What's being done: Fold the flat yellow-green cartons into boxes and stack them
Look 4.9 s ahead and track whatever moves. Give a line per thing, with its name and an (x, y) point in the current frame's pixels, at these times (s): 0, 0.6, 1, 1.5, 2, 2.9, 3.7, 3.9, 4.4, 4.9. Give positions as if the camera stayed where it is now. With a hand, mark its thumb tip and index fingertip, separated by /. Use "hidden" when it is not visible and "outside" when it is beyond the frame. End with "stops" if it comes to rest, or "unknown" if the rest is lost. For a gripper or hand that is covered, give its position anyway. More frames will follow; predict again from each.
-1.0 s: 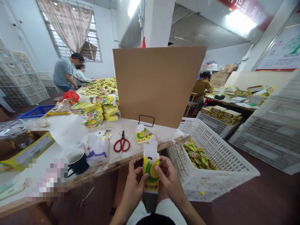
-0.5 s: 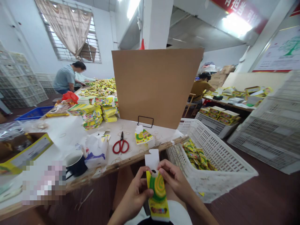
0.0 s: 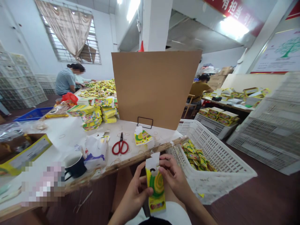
yellow-green carton: (156, 186) (154, 186) (153, 188) (152, 189) (154, 189) (152, 181) (149, 174) (160, 164) hidden hidden
yellow-green carton: (142, 136) (142, 136) (142, 136) (142, 136) (142, 136) (142, 136) (142, 136) (142, 136) (141, 136) (133, 169)
left hand: (155, 188)/(147, 162) (154, 185)/(150, 165) (153, 185)/(149, 165) (150, 174)/(150, 169) (149, 177)/(150, 166) (149, 181)/(148, 168) (146, 181)/(148, 173) (146, 178)/(146, 163) (145, 175)/(146, 165) (129, 162)/(139, 160)
right hand: (161, 166)/(158, 160) (154, 175)/(153, 163) (155, 174)/(152, 165) (155, 172)/(153, 168) (156, 169)/(153, 165) (157, 171)/(154, 164) (156, 172)/(155, 172) (171, 158)/(167, 156) (139, 144)/(139, 139) (142, 185)/(132, 173)

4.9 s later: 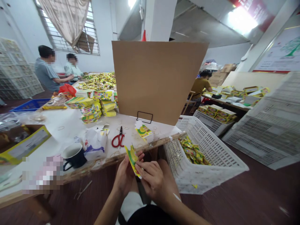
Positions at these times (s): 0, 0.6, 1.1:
yellow-green carton: (134, 161) (143, 169) (147, 169)
left hand: (129, 155)/(139, 153) (144, 164)/(147, 160) (146, 167)/(150, 158)
right hand: (141, 176)/(132, 165) (149, 162)/(146, 158) (145, 169)/(142, 170)

